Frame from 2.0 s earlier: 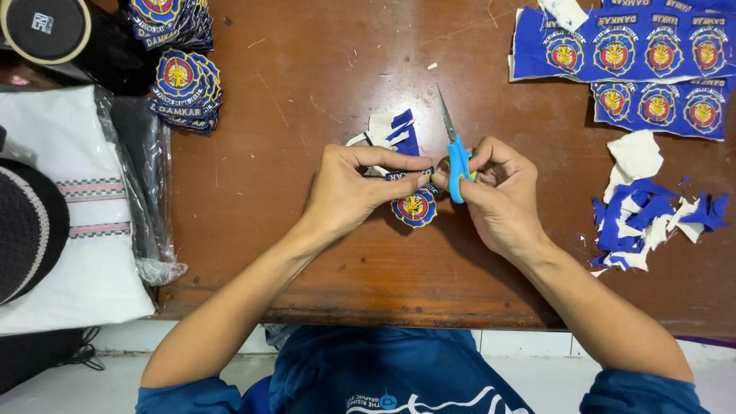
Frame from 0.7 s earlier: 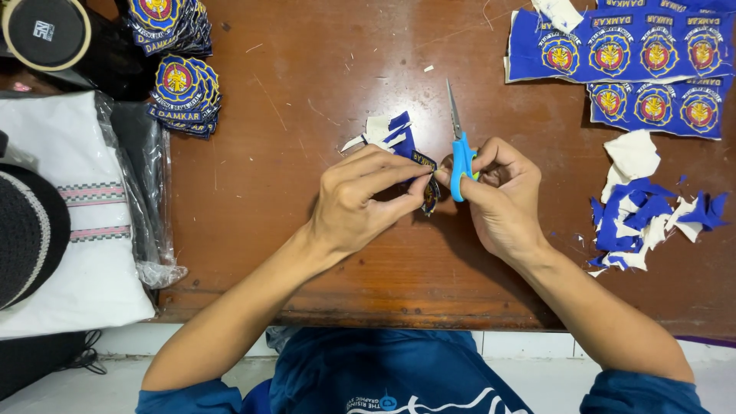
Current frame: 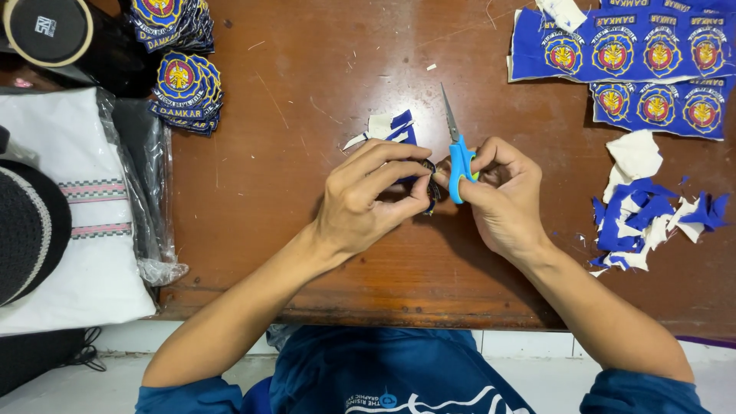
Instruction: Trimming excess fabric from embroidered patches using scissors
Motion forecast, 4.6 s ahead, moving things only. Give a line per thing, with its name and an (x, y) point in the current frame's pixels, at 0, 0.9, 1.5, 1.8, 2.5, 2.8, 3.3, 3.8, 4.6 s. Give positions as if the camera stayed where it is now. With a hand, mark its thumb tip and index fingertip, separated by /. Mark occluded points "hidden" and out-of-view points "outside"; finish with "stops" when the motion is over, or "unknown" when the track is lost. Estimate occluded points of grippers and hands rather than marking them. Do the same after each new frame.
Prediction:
blue-handled scissors: (458, 148) (470, 148) (439, 189) (438, 186) (437, 182) (437, 181) (473, 143) (461, 144) (478, 135)
blue embroidered DAMKAR patch: (430, 187) (413, 193) (388, 167) (392, 167) (393, 164) (397, 164) (405, 175) (421, 169) (399, 157)
left hand: (427, 174)/(427, 175) (414, 163)/(415, 163) (387, 139)/(387, 140) (390, 138)/(389, 141) (391, 140)/(391, 147) (394, 142)/(395, 143) (398, 146)/(391, 134) (369, 115)/(372, 138) (401, 160)/(404, 125)
right hand: (437, 179)/(466, 176) (445, 185)/(470, 187) (454, 213)/(460, 244) (453, 209)/(457, 242) (458, 198)/(459, 239) (451, 199)/(458, 239) (441, 179)/(466, 186) (444, 174)/(474, 181) (480, 166)/(501, 149)

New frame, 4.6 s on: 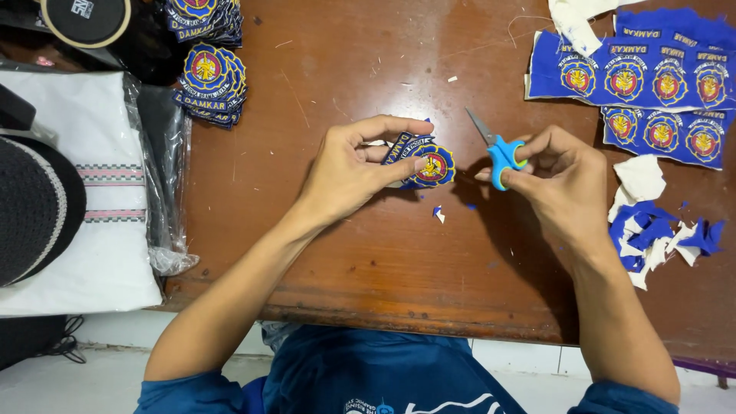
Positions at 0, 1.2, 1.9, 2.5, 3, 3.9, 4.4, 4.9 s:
blue-handled scissors: (497, 147) (492, 150) (479, 151) (457, 174) (452, 177) (499, 133) (496, 143) (444, 196)
blue embroidered DAMKAR patch: (423, 162) (456, 168) (425, 142) (422, 146) (419, 151) (457, 156) (454, 167) (430, 138)
left hand: (425, 165)/(430, 131) (436, 172)/(442, 154) (426, 149)/(421, 126) (415, 137)/(413, 140) (412, 143)/(412, 145) (410, 138)/(404, 139) (433, 181)/(433, 125) (414, 146)/(410, 111)
right hand: (497, 177)/(519, 162) (467, 176)/(496, 173) (484, 167)/(495, 160) (468, 195)/(494, 185) (467, 198)/(491, 195) (480, 161)/(510, 165) (469, 172)/(498, 178) (444, 236)/(455, 236)

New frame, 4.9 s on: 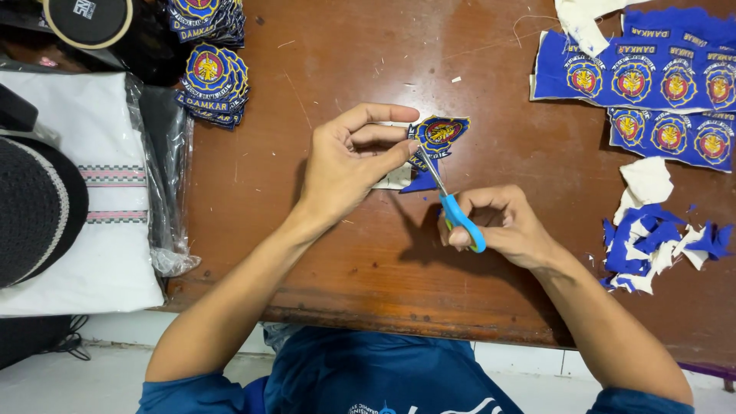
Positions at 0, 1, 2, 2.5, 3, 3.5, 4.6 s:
blue-handled scissors: (447, 199) (450, 192) (454, 187) stops
right hand: (447, 239)/(457, 240) (458, 226)/(452, 235) (485, 207)/(457, 237) (484, 209)/(454, 237) (484, 204)/(454, 236) (482, 205)/(454, 236) (474, 217)/(451, 235)

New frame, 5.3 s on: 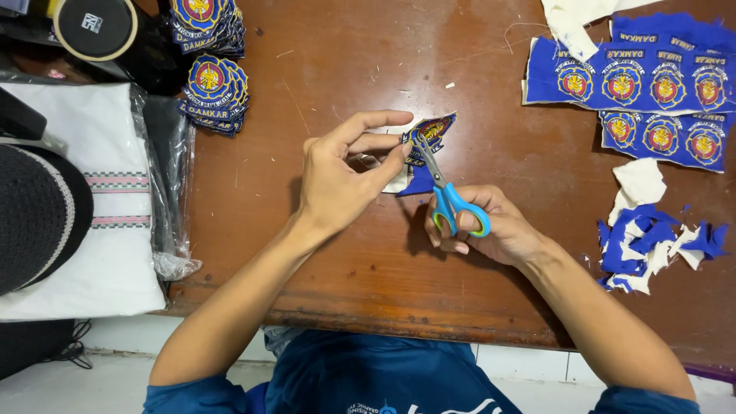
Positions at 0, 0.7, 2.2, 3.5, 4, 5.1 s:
blue-handled scissors: (442, 186) (441, 186) (435, 185) (435, 192) (435, 194) (494, 152)
blue embroidered DAMKAR patch: (428, 137) (428, 136) (433, 129) (435, 137) (439, 142) (452, 157)
left hand: (405, 148)/(407, 118) (403, 149)/(408, 118) (412, 150)/(411, 126) (415, 155)/(416, 130) (416, 158)/(416, 133) (424, 156)/(427, 147)
right hand: (461, 214)/(443, 231) (462, 215)/(441, 234) (448, 217)/(425, 228) (432, 229)/(428, 218) (431, 233)/(424, 214) (464, 179)/(486, 192)

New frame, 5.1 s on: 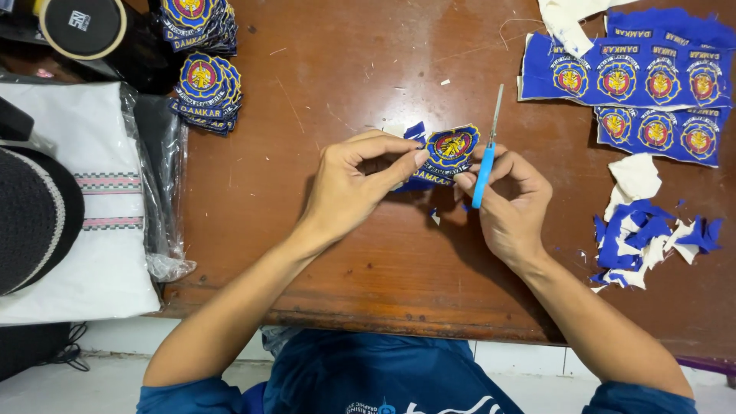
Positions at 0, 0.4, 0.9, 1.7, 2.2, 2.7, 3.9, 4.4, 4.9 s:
blue-handled scissors: (490, 149) (490, 148) (477, 159) (486, 150) (480, 163) (467, 158) (443, 179) stops
blue embroidered DAMKAR patch: (447, 154) (456, 161) (447, 165) (447, 161) (436, 140) (432, 140) (423, 151) (414, 138) (430, 156)
left hand: (419, 153)/(422, 145) (431, 163)/(433, 152) (432, 169)/(434, 172) (424, 173)/(424, 159) (417, 157)/(409, 143) (413, 154)/(413, 133) (413, 150)/(403, 119) (408, 144)/(408, 119) (419, 155)/(420, 144)
right hand: (459, 177)/(482, 190) (458, 170)/(488, 188) (449, 183)/(479, 199) (454, 172)/(486, 191) (449, 195)/(471, 206) (453, 185)/(473, 180) (438, 221)/(452, 227) (428, 228)/(443, 216) (428, 214)/(439, 204)

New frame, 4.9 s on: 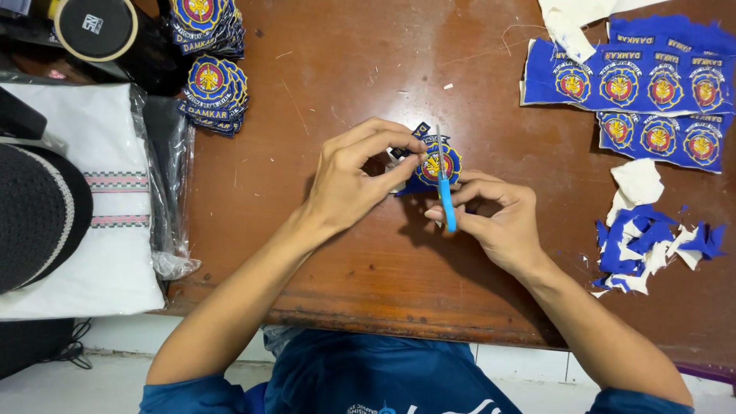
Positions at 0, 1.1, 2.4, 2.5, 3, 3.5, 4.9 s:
blue-handled scissors: (443, 181) (482, 162) (443, 192) (443, 190) (442, 189) (483, 154) (455, 180)
blue embroidered DAMKAR patch: (432, 159) (443, 173) (415, 149) (415, 149) (415, 151) (432, 167) (407, 141)
left hand: (422, 157)/(423, 146) (439, 176)/(444, 166) (407, 143)/(406, 138) (409, 144)/(408, 139) (408, 144)/(407, 140) (427, 165)/(422, 153) (415, 146)/(414, 119)
right hand: (431, 216)/(442, 206) (465, 190)/(490, 195) (455, 221)/(448, 240) (456, 220)/(449, 239) (451, 218)/(453, 239) (454, 185)/(478, 199) (442, 220)/(458, 217)

